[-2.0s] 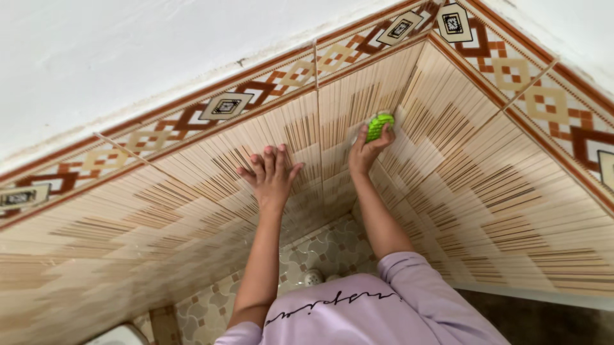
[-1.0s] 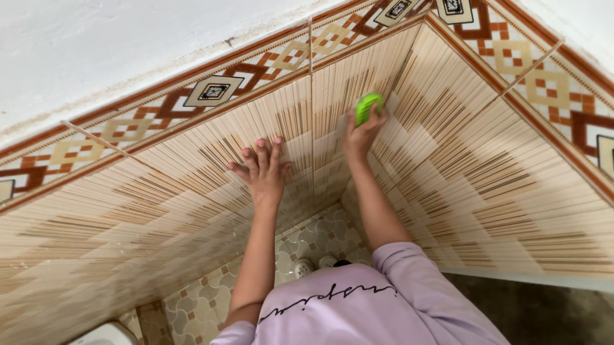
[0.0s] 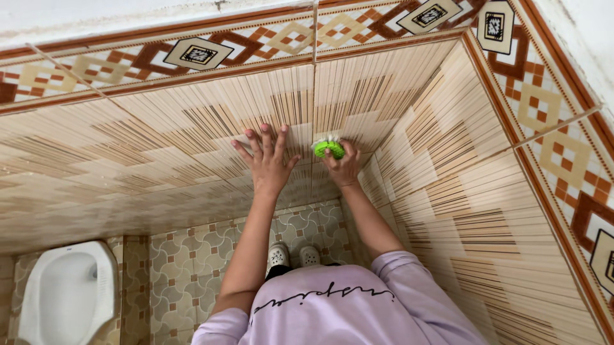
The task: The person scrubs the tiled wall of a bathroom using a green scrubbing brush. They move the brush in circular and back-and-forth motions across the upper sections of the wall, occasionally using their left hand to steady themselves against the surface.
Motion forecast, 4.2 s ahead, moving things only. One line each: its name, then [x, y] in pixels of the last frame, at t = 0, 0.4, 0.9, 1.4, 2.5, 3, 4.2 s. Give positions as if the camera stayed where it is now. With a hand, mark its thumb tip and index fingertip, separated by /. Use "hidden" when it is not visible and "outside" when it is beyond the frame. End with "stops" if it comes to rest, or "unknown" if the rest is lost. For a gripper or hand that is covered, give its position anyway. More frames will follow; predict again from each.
green scrubbing brush: [328, 149] [328, 111] [322, 148] [319, 135] [335, 122] [341, 37] [352, 22]
left hand: [300, 158]/[284, 126] [300, 155]/[285, 124] [294, 160]/[283, 131] [295, 159]/[283, 129] [293, 162]/[283, 132] [296, 159]/[285, 129] [294, 145]/[285, 129]
right hand: [321, 155]/[328, 153] [304, 121]/[328, 115] [310, 151]/[322, 153] [306, 141]/[318, 138] [314, 126]/[338, 124] [305, 55]/[345, 34] [314, 34]/[359, 11]

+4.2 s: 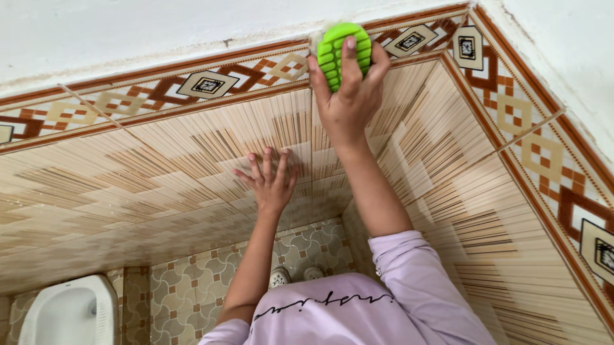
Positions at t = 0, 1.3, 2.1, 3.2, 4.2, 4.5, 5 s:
green scrubbing brush: [343, 53] [364, 104] [327, 176] [354, 139] [358, 164] [367, 163] [343, 166]
left hand: [294, 166]/[286, 151] [295, 160]/[295, 133] [296, 159]/[293, 135] [298, 162]/[293, 135] [298, 163]/[293, 138] [295, 160]/[293, 141] [291, 189]/[286, 150]
right hand: [310, 64]/[349, 44] [337, 112]/[369, 105] [326, 178]/[315, 184] [334, 141]/[356, 141] [343, 162]/[365, 163] [357, 161]/[379, 165] [335, 163]/[357, 168]

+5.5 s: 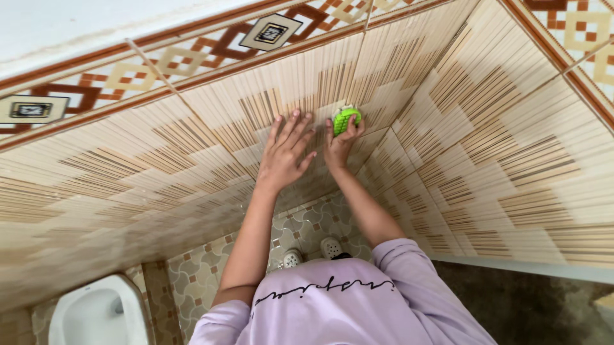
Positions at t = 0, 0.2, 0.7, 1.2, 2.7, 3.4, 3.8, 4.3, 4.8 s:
green scrubbing brush: [345, 120] [351, 103] [388, 13] [281, 48] [265, 37] [392, 5] [271, 69] [289, 79] [391, 39]
left hand: [312, 154]/[312, 131] [296, 155]/[294, 137] [237, 144]/[211, 120] [242, 143]/[201, 111] [241, 146]/[208, 113] [236, 146]/[211, 115] stops
right hand: [328, 121]/[354, 115] [333, 104]/[363, 94] [377, 9]/outside [253, 50]/[281, 35] [240, 44]/[258, 23] outside [250, 72]/[272, 65] [267, 75]/[285, 75] [374, 32]/[410, 24]

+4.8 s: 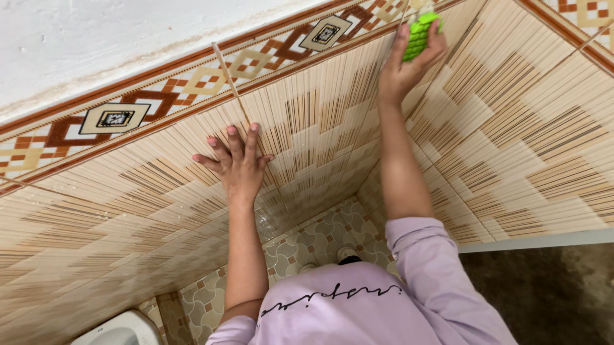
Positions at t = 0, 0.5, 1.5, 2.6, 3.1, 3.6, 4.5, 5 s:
green scrubbing brush: [419, 36] [296, 113] [412, 59] [334, 113] [406, 74] [317, 135] [386, 102] [348, 125]
right hand: [403, 32]/[436, 21] [271, 119]/[297, 112] [399, 55]/[426, 49] [312, 118]/[333, 113] [391, 73]/[420, 64] [299, 144]/[317, 139] [370, 102]/[397, 92] [328, 126]/[353, 114]

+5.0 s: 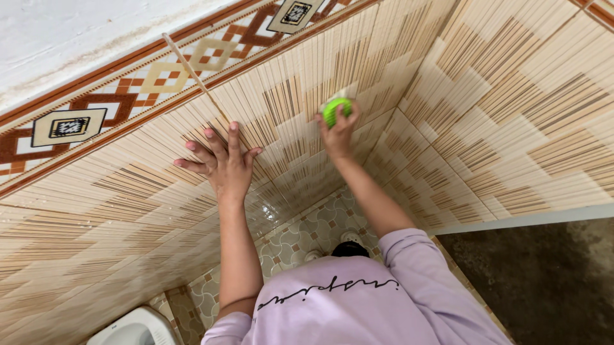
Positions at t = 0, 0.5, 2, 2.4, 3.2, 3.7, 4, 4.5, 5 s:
green scrubbing brush: [336, 111] [312, 131] [375, 4] [365, 50] outside [354, 57] [353, 64] outside [368, 45]
left hand: [260, 148]/[233, 128] [259, 148]/[231, 124] [378, 37]/[361, 2] [373, 79]/[353, 50] outside [340, 63]/[335, 48] [339, 67]/[333, 54] outside [354, 47]/[348, 32]
right hand: [316, 114]/[340, 100] [301, 139]/[306, 136] [351, 24]/[359, 13] [353, 68]/[354, 61] outside [342, 65]/[352, 66] [345, 68]/[352, 71] outside [352, 54]/[364, 54]

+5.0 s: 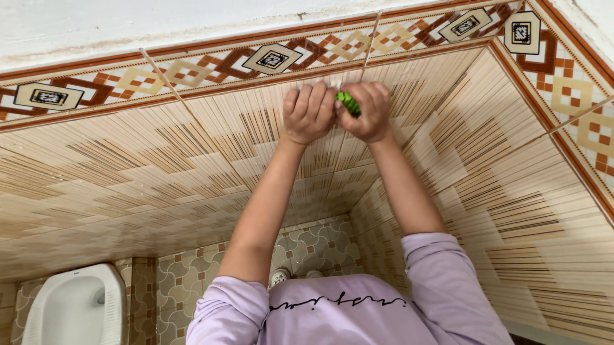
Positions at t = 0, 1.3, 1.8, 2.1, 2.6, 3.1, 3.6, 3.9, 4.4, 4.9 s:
green scrubbing brush: [346, 102] [382, 72] [359, 123] [361, 109] [363, 46] [349, 97] [331, 100] [329, 69] [324, 76] [304, 119]
left hand: [334, 100]/[331, 85] [366, 72]/[368, 52] [350, 121]/[349, 109] [350, 105]/[347, 93] [338, 43]/[340, 18] [336, 93]/[334, 80] [321, 94]/[318, 79] [317, 63]/[312, 41] [306, 69]/[302, 54] [291, 118]/[287, 106]
right hand: [332, 105]/[340, 108] [357, 78]/[375, 77] [347, 125]/[354, 130] [350, 110]/[355, 119] [340, 53]/[353, 54] [332, 98]/[342, 106] [314, 111]/[333, 96] [305, 86]/[327, 62] [309, 76]/[316, 82] [296, 124]/[298, 126]

